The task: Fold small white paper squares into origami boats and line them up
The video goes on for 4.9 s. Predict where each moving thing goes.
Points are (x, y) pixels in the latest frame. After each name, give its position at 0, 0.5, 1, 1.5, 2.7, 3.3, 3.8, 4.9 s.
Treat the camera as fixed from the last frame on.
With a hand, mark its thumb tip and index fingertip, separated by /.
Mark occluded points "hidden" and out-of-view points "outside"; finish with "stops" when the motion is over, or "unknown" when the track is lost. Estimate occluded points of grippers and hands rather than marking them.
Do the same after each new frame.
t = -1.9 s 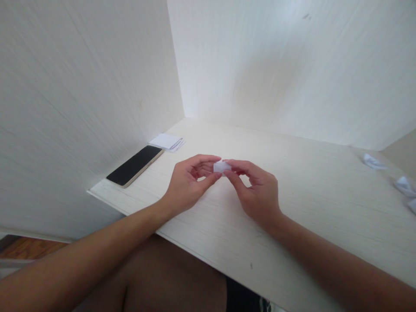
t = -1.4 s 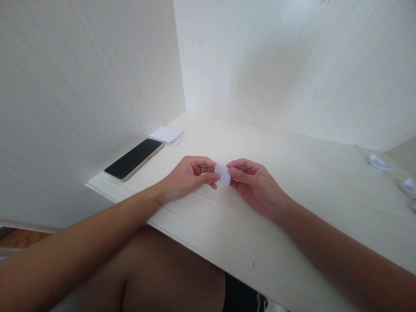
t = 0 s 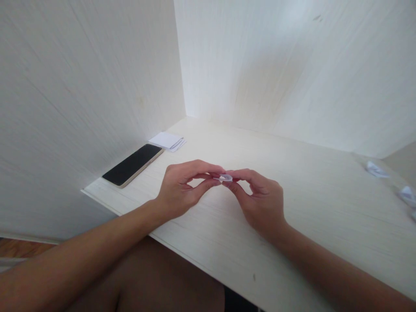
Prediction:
small folded white paper: (226, 178) (223, 180) (222, 180) (219, 173) (217, 174) (218, 177) (218, 179) (217, 192)
left hand: (220, 180)/(225, 171) (221, 180)/(223, 173) (221, 184)/(226, 178) (222, 178)/(216, 172) (225, 181)/(222, 172) (225, 185)/(220, 173) (226, 187)/(219, 169) (217, 191)/(228, 170)
right hand: (225, 179)/(224, 175) (226, 181)/(221, 180) (224, 181)/(223, 178) (226, 179)/(226, 173) (228, 175)/(226, 168) (226, 180)/(224, 187) (225, 182)/(223, 189) (219, 194)/(222, 201)

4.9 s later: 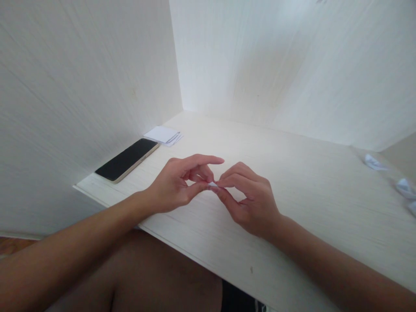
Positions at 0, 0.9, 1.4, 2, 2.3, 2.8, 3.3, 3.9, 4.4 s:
small folded white paper: (213, 185) (213, 190) (216, 191) (218, 169) (225, 167) (225, 165) (221, 167) (221, 162) (221, 162)
left hand: (213, 184)/(224, 163) (208, 184)/(233, 166) (213, 187)/(236, 163) (225, 177)/(220, 157) (225, 170)/(224, 164) (227, 173)/(228, 164) (220, 169)/(217, 159) (215, 158)/(215, 157) (214, 159)/(214, 155)
right hand: (214, 187)/(217, 194) (213, 190)/(216, 200) (216, 190)/(221, 202) (219, 172)/(224, 170) (224, 166)/(228, 168) (225, 164)/(225, 164) (225, 165)/(226, 167) (228, 161)/(230, 163) (228, 162)/(230, 163)

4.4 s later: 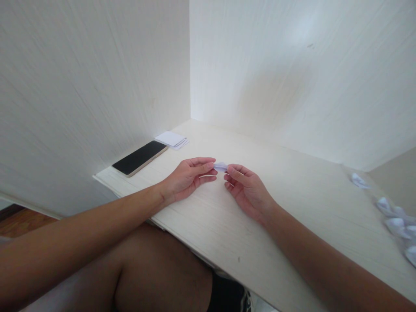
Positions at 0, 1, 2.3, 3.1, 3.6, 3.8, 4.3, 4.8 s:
small folded white paper: (221, 166) (220, 171) (216, 176) (214, 178) (213, 180) (214, 179) (215, 178) (217, 177)
left hand: (215, 163)/(215, 161) (216, 166)/(218, 163) (213, 175)/(216, 171) (215, 178)/(214, 172) (217, 179)/(215, 176) (216, 178)/(216, 176) (217, 178)/(217, 174) (219, 177)/(218, 172)
right hand: (227, 167)/(229, 168) (226, 169)/(226, 169) (220, 173)/(223, 171) (216, 175)/(220, 174) (212, 179)/(218, 176) (212, 178)/(218, 176) (211, 176)/(220, 176) (220, 176)/(222, 176)

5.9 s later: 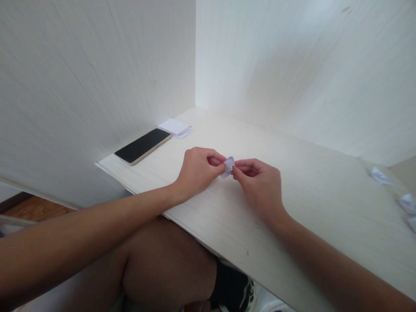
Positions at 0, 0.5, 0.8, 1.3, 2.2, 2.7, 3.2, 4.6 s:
small folded white paper: (228, 166) (235, 161) (232, 165) (223, 168) (224, 168) (226, 172) stops
left hand: (227, 165)/(228, 163) (237, 170)/(235, 163) (233, 172)/(231, 168) (223, 175)/(222, 171) (222, 170)/(228, 165) (223, 174)/(221, 172) (220, 171)/(220, 171) (219, 171)/(217, 172)
right hand: (231, 164)/(232, 165) (237, 162)/(247, 158) (236, 167)/(237, 158) (224, 172)/(221, 172) (228, 165)/(225, 167) (226, 168)/(229, 172) (228, 172)/(223, 173) (228, 174)/(228, 178)

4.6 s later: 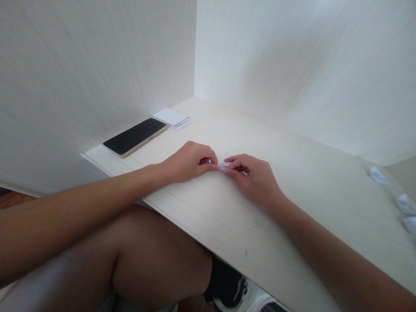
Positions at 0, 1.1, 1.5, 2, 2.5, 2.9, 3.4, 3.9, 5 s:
small folded white paper: (224, 166) (227, 157) (227, 157) (227, 157) (226, 156) (224, 158) (224, 157) (226, 156) (221, 168)
left hand: (218, 166)/(216, 167) (224, 161)/(224, 160) (222, 160)/(224, 161) (225, 154)/(223, 150) (227, 155)/(229, 147) (224, 156)/(227, 148) (221, 158)/(221, 147) (226, 158)/(225, 146) (220, 168)/(216, 170)
right hand: (227, 170)/(227, 173) (233, 161)/(229, 164) (230, 160)/(227, 161) (230, 161)/(227, 162) (231, 161)/(227, 161) (228, 162)/(226, 163) (229, 162)/(225, 163) (230, 162)/(229, 165) (225, 167)/(227, 173)

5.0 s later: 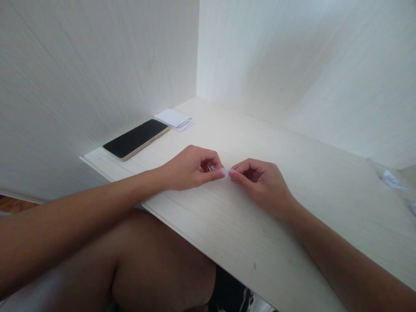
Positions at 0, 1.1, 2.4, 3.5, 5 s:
small folded white paper: (226, 172) (226, 171) (231, 169) (235, 177) (236, 185)
left hand: (225, 173)/(220, 175) (228, 177)/(224, 170) (227, 171)/(232, 172) (228, 178)/(245, 176) (227, 182)/(229, 189)
right hand: (230, 172)/(232, 178) (233, 168)/(236, 173) (237, 171)/(235, 176) (234, 180)/(234, 180) (222, 187)/(227, 182)

